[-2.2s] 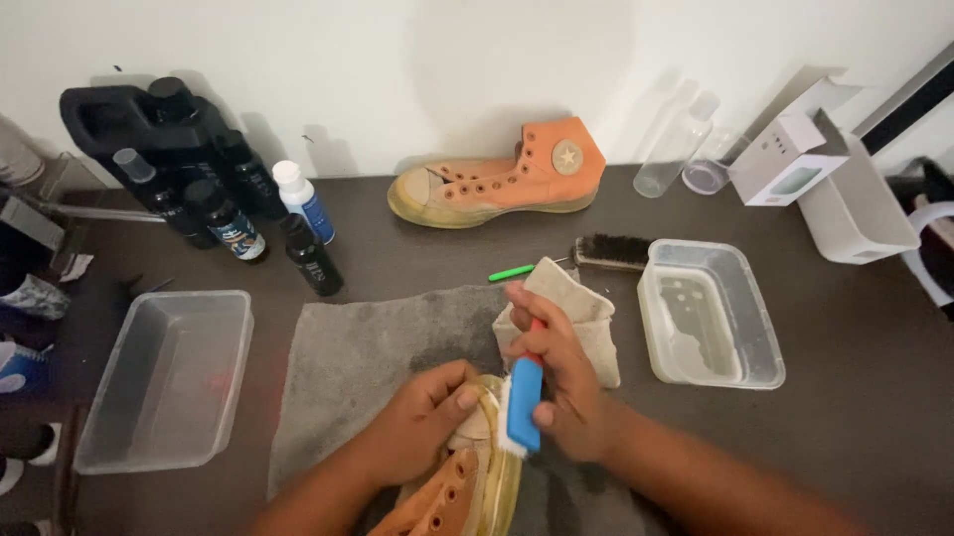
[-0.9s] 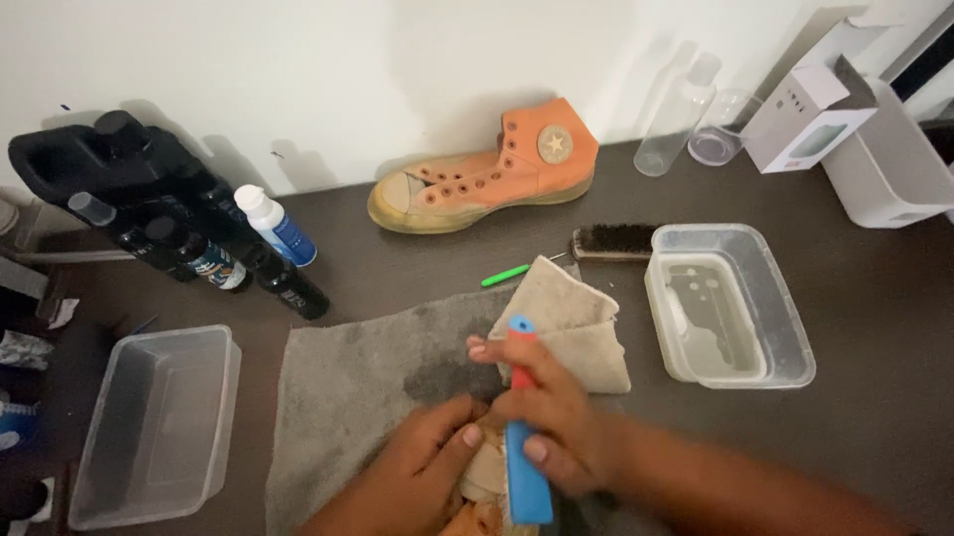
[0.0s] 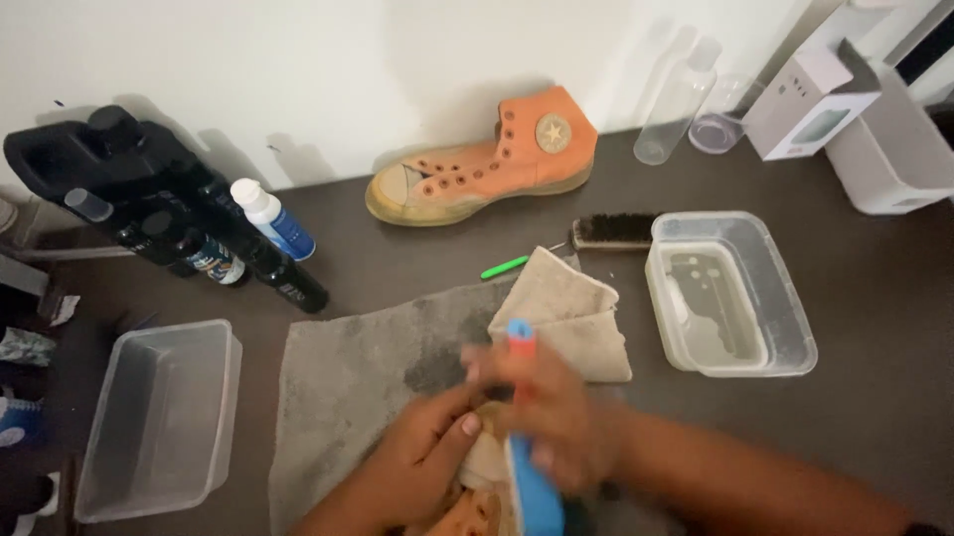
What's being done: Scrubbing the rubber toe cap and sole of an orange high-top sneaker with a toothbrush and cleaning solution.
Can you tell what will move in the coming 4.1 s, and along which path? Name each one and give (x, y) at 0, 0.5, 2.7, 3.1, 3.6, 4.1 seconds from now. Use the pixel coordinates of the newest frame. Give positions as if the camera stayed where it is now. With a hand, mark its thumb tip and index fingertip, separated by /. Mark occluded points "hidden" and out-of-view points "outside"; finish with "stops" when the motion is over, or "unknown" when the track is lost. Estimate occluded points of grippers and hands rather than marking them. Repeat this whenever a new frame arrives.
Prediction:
blue and red scrub brush: (528, 450) (520, 430) (531, 457) (531, 454) (530, 426) (534, 478)
orange high-top sneaker: (477, 503) (476, 510) (450, 520) stops
left hand: (480, 416)/(476, 442) (482, 423)/(489, 441) (452, 402)/(471, 427) stops
right hand: (533, 435)/(494, 408) (527, 425)/(484, 405) (525, 460)/(493, 439) (514, 458)/(498, 432) (514, 431)/(503, 421) (509, 456)/(501, 459)

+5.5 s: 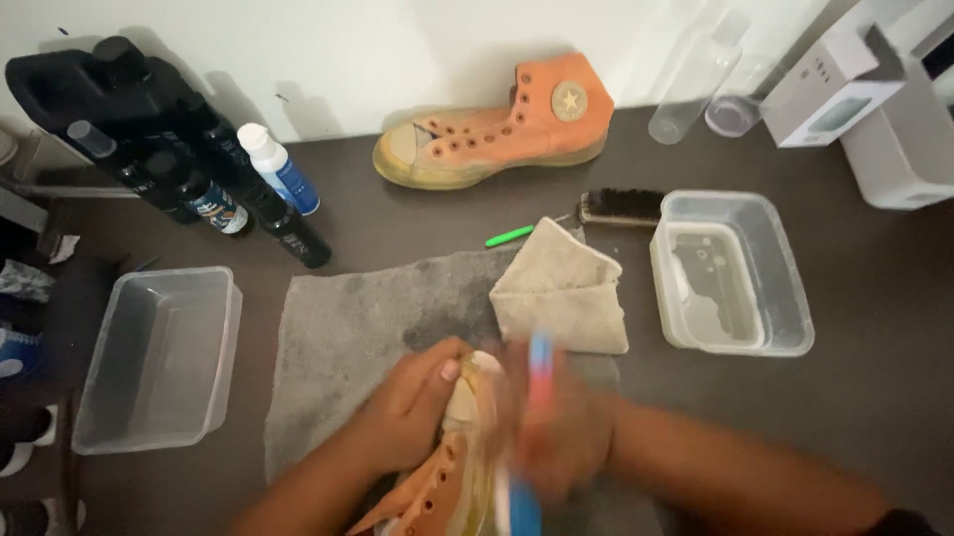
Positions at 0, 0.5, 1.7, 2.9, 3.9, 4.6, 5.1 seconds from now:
blue and red scrub brush: (529, 462) (520, 458) (525, 378) (526, 388) (525, 465) (527, 362) (529, 385)
right hand: (512, 457)/(485, 447) (506, 415)/(493, 375) (526, 390)/(487, 365) (517, 408)/(487, 385) (511, 473)/(482, 453) (511, 378)/(494, 355) (508, 385)/(490, 370)

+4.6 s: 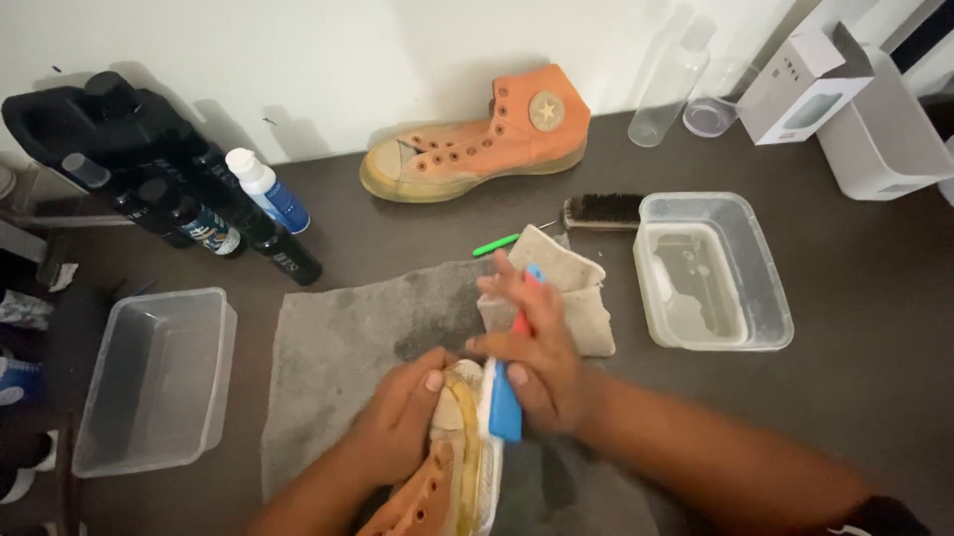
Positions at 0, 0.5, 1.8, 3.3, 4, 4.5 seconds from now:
blue and red scrub brush: (510, 369) (510, 392) (513, 431) (512, 379) (503, 457) (506, 392)
right hand: (494, 385)/(478, 364) (488, 392)/(473, 379) (520, 427)/(469, 397) (490, 386)/(485, 327) (483, 448)/(462, 431) (501, 409)/(469, 388)

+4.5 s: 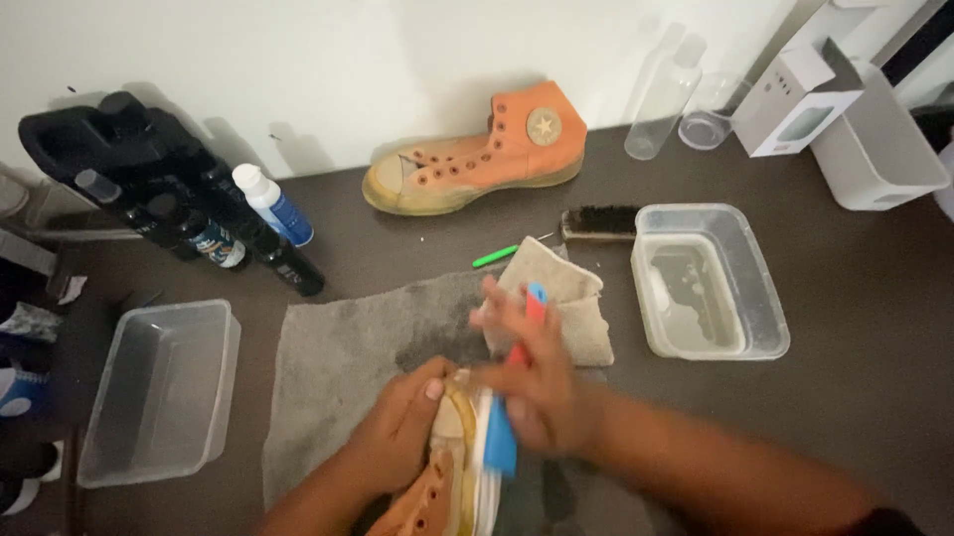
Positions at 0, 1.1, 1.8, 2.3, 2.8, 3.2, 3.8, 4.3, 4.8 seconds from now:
blue and red scrub brush: (505, 399) (508, 437) (509, 425) (504, 399) (512, 453) (501, 381) (507, 428) (496, 376) (502, 400)
left hand: (440, 380)/(445, 413) (442, 384)/(468, 403) (442, 382)/(459, 410) (445, 381)/(466, 405) (446, 385)/(454, 417) (447, 384)/(459, 400) (452, 390)/(464, 412) (453, 391)/(455, 416) (448, 388)/(480, 380)
right hand: (501, 416)/(469, 395) (504, 408)/(472, 370) (518, 446)/(459, 410) (515, 437)/(465, 392) (522, 466)/(456, 431) (515, 404)/(462, 373) (524, 433)/(461, 393) (518, 385)/(463, 363) (525, 424)/(463, 384)

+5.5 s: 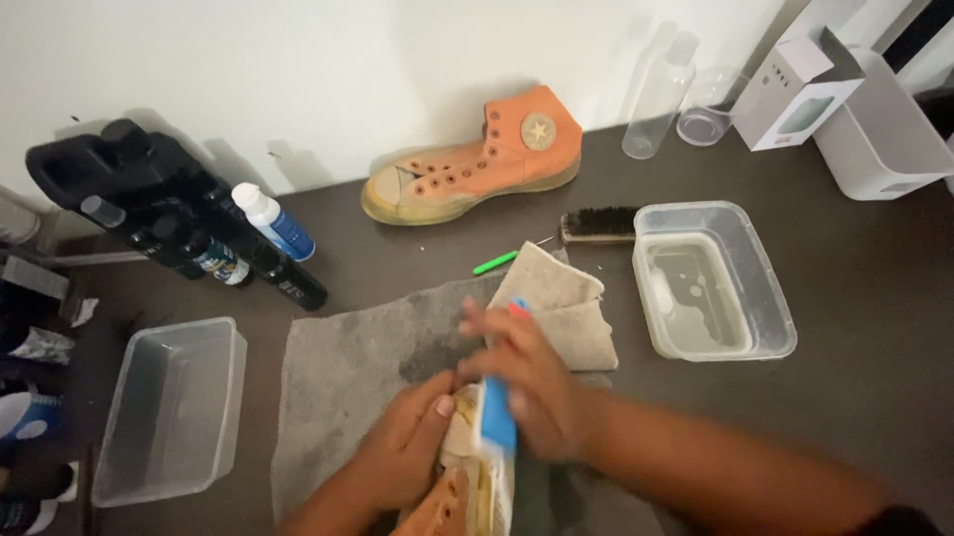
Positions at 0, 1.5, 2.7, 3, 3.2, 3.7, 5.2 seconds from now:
blue and red scrub brush: (499, 390) (505, 402) (512, 459) (513, 475) (512, 472) (512, 403) (514, 447)
right hand: (514, 411)/(464, 379) (520, 446)/(463, 400) (528, 499)/(466, 451) (536, 505)/(471, 461) (524, 517)/(474, 461) (522, 465)/(471, 406) (528, 491)/(471, 436)

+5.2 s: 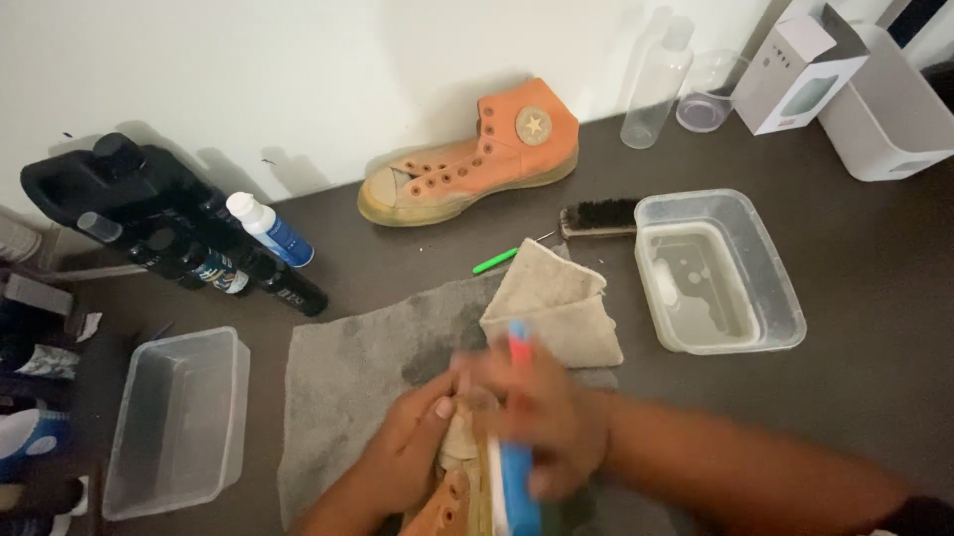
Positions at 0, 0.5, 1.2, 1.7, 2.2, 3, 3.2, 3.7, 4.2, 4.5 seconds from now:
blue and red scrub brush: (516, 450) (515, 459) (514, 466) (509, 410) (513, 467) (513, 421) (511, 457) (511, 425) (510, 448) (509, 419)
left hand: (452, 399)/(470, 424) (454, 401)/(477, 415) (452, 403)/(482, 411) (455, 402)/(472, 423) (451, 403)/(491, 398) (453, 399)/(486, 405) (454, 404)/(482, 407) (452, 398)/(488, 408) (457, 400)/(463, 425) (459, 402)/(474, 423)
right hand: (531, 495)/(473, 439) (524, 494)/(470, 441) (528, 510)/(467, 453) (529, 465)/(469, 409) (528, 521)/(463, 461) (524, 466)/(470, 411) (525, 495)/(466, 437) (526, 466)/(464, 410) (526, 481)/(463, 422) (520, 454)/(466, 404)

